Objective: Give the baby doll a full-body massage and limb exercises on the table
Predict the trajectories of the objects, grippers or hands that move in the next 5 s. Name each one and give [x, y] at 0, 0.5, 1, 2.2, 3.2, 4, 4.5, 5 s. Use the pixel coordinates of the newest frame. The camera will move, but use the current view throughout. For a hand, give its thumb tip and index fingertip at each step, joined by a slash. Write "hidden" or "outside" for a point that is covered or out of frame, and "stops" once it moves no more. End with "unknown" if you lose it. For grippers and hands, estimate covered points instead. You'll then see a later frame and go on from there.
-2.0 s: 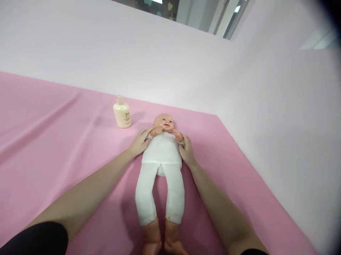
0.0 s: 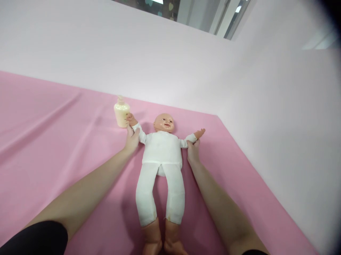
left hand: [138, 128]/[133, 120] [141, 129]/[140, 120] [144, 130]/[144, 121] [149, 132]/[150, 127] [144, 132]/[142, 128] [151, 136]/[151, 126] [149, 138]/[155, 129] [148, 134]/[148, 124]
right hand: [188, 141]/[196, 134] [185, 141]/[190, 132] [183, 142]/[186, 132] [183, 143]/[184, 134] [185, 141]/[191, 135] [182, 142]/[183, 133] [183, 145]/[178, 136] [182, 143]/[183, 135]

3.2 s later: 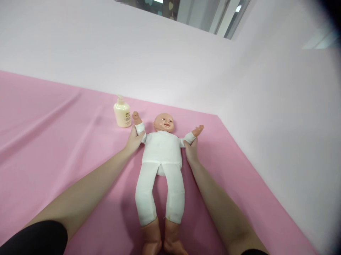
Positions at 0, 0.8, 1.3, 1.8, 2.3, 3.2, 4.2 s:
left hand: [144, 132]/[142, 127] [150, 135]/[151, 126] [148, 138]/[155, 129] [148, 134]/[148, 124] [146, 133]/[138, 123] [146, 135]/[138, 122] [147, 138]/[152, 126]
right hand: [185, 141]/[191, 134] [182, 142]/[182, 133] [183, 145]/[178, 135] [182, 143]/[182, 135] [186, 140]/[190, 136] [185, 140]/[190, 134] [182, 143]/[184, 132]

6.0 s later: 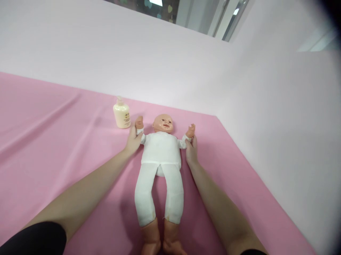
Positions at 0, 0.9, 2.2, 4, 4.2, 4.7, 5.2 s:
left hand: [143, 133]/[141, 121] [142, 131]/[136, 122] [140, 129]/[138, 121] [140, 129]/[140, 120] [148, 135]/[152, 128] [143, 131]/[144, 124] [142, 131]/[139, 122]
right hand: [187, 140]/[190, 131] [191, 140]/[196, 133] [189, 139]/[194, 129] [189, 139]/[193, 128] [182, 143]/[183, 131] [188, 140]/[191, 129] [188, 140]/[194, 130]

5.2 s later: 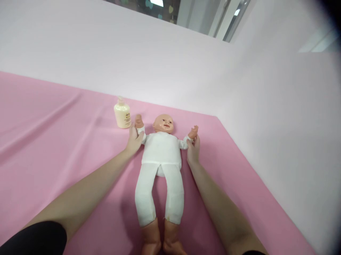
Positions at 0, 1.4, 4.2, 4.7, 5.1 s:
left hand: [143, 131]/[139, 122] [147, 136]/[147, 125] [172, 145]/[174, 139] stops
right hand: [189, 140]/[194, 130] [180, 141]/[184, 132] unknown

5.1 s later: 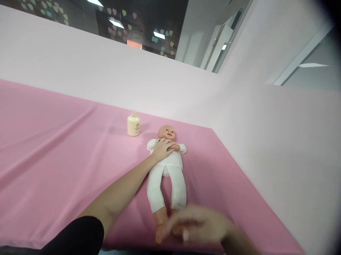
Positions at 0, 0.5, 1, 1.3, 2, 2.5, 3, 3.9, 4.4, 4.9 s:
left hand: [174, 149]/[176, 144] [163, 144]/[161, 136] [154, 140]/[153, 135] [154, 144]/[159, 138] [147, 138]/[142, 135] [155, 142]/[156, 135] [147, 136]/[145, 133] [155, 144]/[159, 136] [148, 136]/[146, 135] [147, 135]/[147, 134]
right hand: [171, 217]/[163, 215] [179, 148]/[180, 142] [187, 148]/[192, 142] [183, 151]/[180, 144] unknown

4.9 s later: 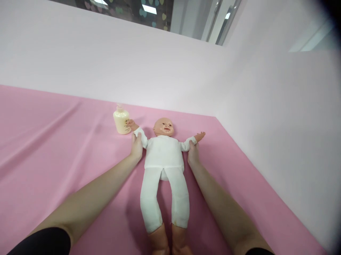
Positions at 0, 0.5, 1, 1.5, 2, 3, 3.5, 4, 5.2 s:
left hand: [139, 133]/[139, 132] [142, 134]/[142, 133] [148, 135]/[147, 130] [151, 140]/[155, 132] [150, 137]/[149, 129] [149, 143]/[155, 133] [150, 140]/[147, 129] [144, 134]/[141, 126] [154, 138]/[155, 132]
right hand: [191, 141]/[197, 134] [190, 140]/[198, 133] [186, 142]/[188, 136] [182, 146]/[180, 137] [182, 144]/[183, 136] [183, 146]/[181, 137] [184, 144]/[187, 136] [193, 139]/[200, 131] [181, 146]/[178, 136]

